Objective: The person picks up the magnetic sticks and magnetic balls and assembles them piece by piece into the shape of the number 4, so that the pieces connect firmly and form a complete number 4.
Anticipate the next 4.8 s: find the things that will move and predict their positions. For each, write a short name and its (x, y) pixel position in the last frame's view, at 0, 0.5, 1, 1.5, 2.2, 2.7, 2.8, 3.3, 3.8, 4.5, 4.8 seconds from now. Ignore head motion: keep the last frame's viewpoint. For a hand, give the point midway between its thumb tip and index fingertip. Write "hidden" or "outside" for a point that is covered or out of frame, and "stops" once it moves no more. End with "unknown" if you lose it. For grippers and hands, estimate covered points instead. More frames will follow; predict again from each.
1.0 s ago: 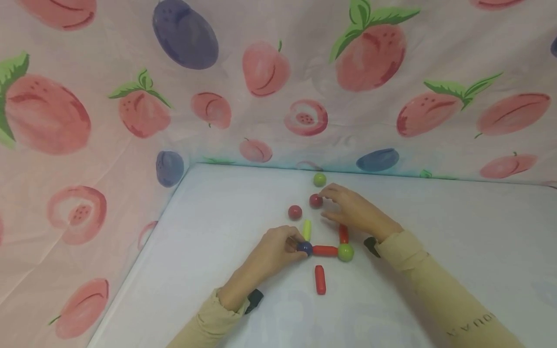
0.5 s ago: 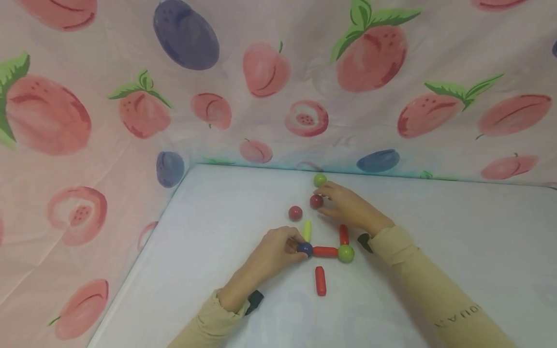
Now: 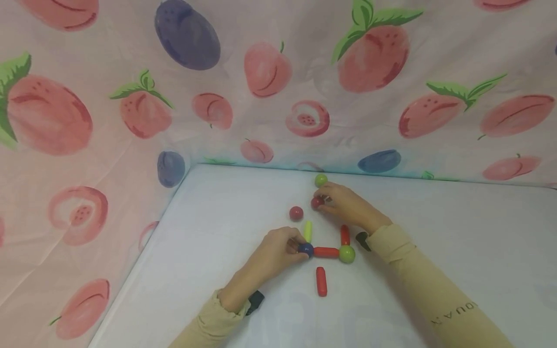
red magnetic ball: (318, 203) (317, 203) (316, 207) (312, 212) (311, 213) stops
right hand: (317, 206) (317, 206) (315, 210) (312, 215) (310, 217) (310, 217) (310, 217) (304, 214) (300, 212) stops

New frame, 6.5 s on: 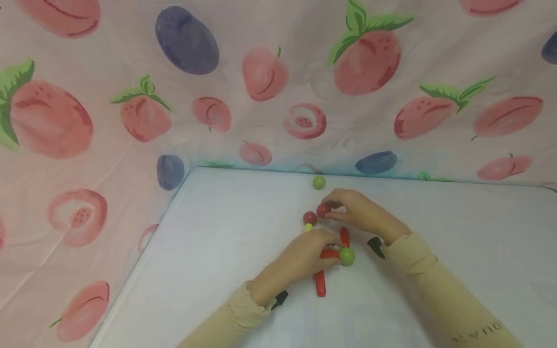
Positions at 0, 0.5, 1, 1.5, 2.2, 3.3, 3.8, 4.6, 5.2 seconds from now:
red magnetic ball: (324, 210) (332, 214) (337, 216) (341, 217) (343, 218) (340, 218) (338, 216) (336, 213) (335, 213)
magnetic stick and ball assembly: (330, 254) (332, 254) (333, 253) (334, 254) (334, 255) (331, 252) (327, 249) (322, 244) (321, 242)
right hand: (326, 214) (334, 216) (340, 218) (343, 218) (345, 220) (346, 219) (347, 225) (347, 241) (343, 258)

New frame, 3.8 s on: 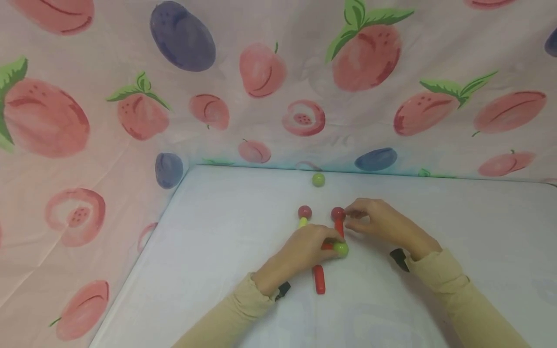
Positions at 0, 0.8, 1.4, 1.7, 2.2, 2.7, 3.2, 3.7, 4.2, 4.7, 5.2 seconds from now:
red magnetic stick: (319, 279) (319, 279) (319, 279) (319, 279) (319, 279) (319, 279) (320, 280) (318, 281) (321, 278) (327, 272) (332, 267)
right hand: (346, 222) (346, 239) (342, 256) (340, 261) (331, 272) (324, 279) (322, 280) (320, 281) (322, 279) (327, 271) (331, 266)

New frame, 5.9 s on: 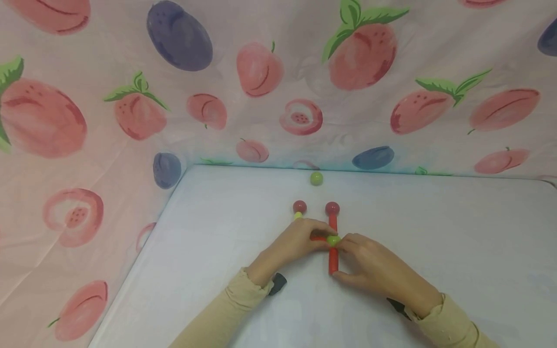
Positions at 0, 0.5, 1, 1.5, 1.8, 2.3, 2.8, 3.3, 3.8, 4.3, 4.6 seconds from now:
right hand: (335, 263) (336, 262) (338, 258) (339, 241) (336, 230) (329, 218) (326, 204) (323, 195) (319, 185) stops

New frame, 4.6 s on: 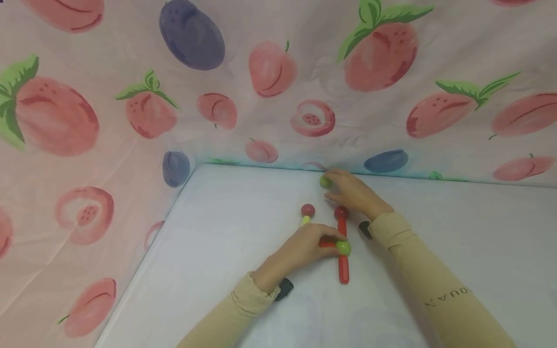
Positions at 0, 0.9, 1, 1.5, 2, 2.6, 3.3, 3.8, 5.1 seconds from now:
green magnetic ball: (326, 182) (326, 189) (326, 189) (330, 191) (335, 195) (342, 201) (350, 212) (355, 223) (366, 245)
magnetic stick and ball assembly: (327, 245) (327, 244) (327, 244) (327, 244) (328, 245) (335, 248) (334, 254) (343, 247) (343, 246)
left hand: (344, 247) (344, 247) (344, 247) (344, 248) (344, 247) (345, 254) (346, 264) (346, 270) (346, 270)
right hand: (326, 188) (328, 188) (328, 189) (332, 192) (336, 196) (342, 205) (349, 216) (354, 227) (364, 248)

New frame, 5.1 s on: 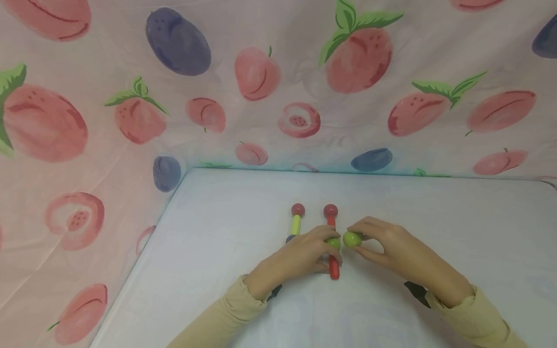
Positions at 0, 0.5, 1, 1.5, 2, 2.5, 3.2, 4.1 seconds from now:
green magnetic ball: (352, 239) (354, 246) (352, 263) (346, 279) (342, 284) (341, 286) (336, 288) (336, 287)
right hand: (352, 243) (353, 251) (351, 271) (345, 283) (340, 288) stops

